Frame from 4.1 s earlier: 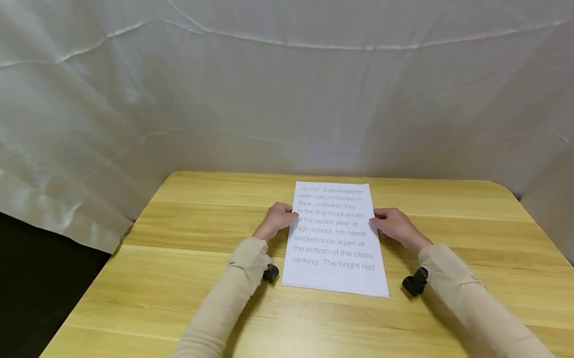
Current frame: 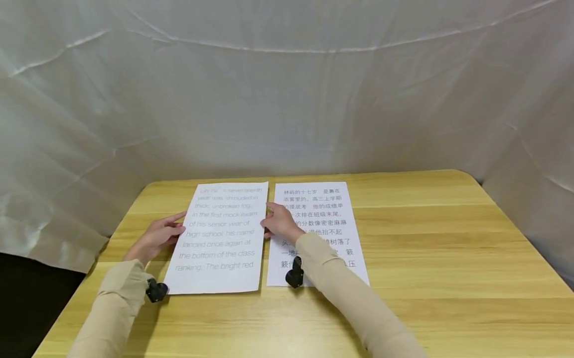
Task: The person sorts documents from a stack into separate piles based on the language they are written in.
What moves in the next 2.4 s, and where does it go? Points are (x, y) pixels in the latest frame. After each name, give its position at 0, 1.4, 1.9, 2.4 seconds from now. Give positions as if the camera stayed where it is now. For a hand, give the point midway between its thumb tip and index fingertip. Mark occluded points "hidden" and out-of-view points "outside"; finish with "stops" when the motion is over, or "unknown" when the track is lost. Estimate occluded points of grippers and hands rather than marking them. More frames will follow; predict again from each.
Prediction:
left hand: (189, 220) (181, 222) (176, 225) unknown

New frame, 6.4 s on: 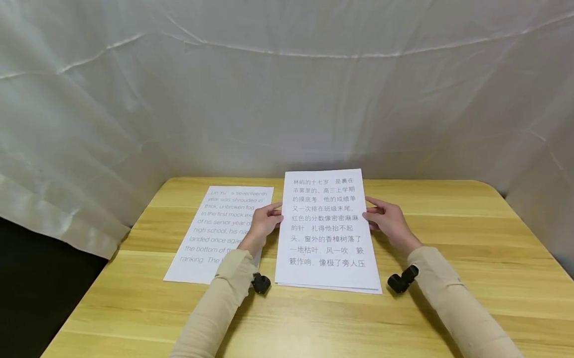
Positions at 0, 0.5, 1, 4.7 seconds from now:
white sheet with Chinese text: (326, 226) (332, 223) (357, 222) (426, 235)
left hand: (285, 210) (293, 206) (315, 206) (372, 207)
right hand: (366, 205) (373, 205) (397, 204) (460, 212)

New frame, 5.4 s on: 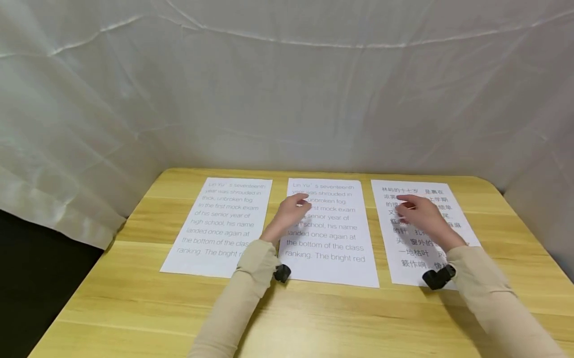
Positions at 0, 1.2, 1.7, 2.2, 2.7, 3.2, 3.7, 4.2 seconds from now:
white sheet with English text: (326, 229) (327, 229) (326, 229) (326, 226) (327, 221) (326, 219) (321, 217) hidden
left hand: (311, 199) (283, 212) (289, 214) (291, 205) (287, 204) (286, 200) (281, 196) unknown
right hand: (398, 202) (367, 211) (363, 215) (363, 207) (368, 204) (369, 201) (365, 200) unknown

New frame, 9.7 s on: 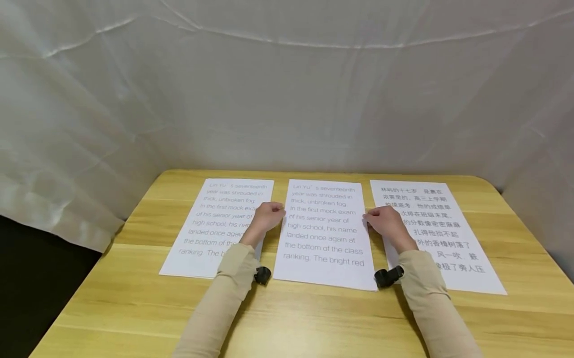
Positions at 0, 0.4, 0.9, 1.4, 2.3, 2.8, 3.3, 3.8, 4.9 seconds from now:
white sheet with English text: (326, 231) (325, 230) (325, 230) (326, 227) (326, 221) (310, 222) (288, 223) (264, 219) (226, 223)
left hand: (287, 210) (284, 214) (288, 214) (291, 206) (286, 202) (269, 202) (249, 205) (227, 204) (193, 207)
right hand: (365, 216) (364, 214) (364, 211) (368, 208) (372, 205) (355, 206) (333, 207) (307, 205) (269, 207)

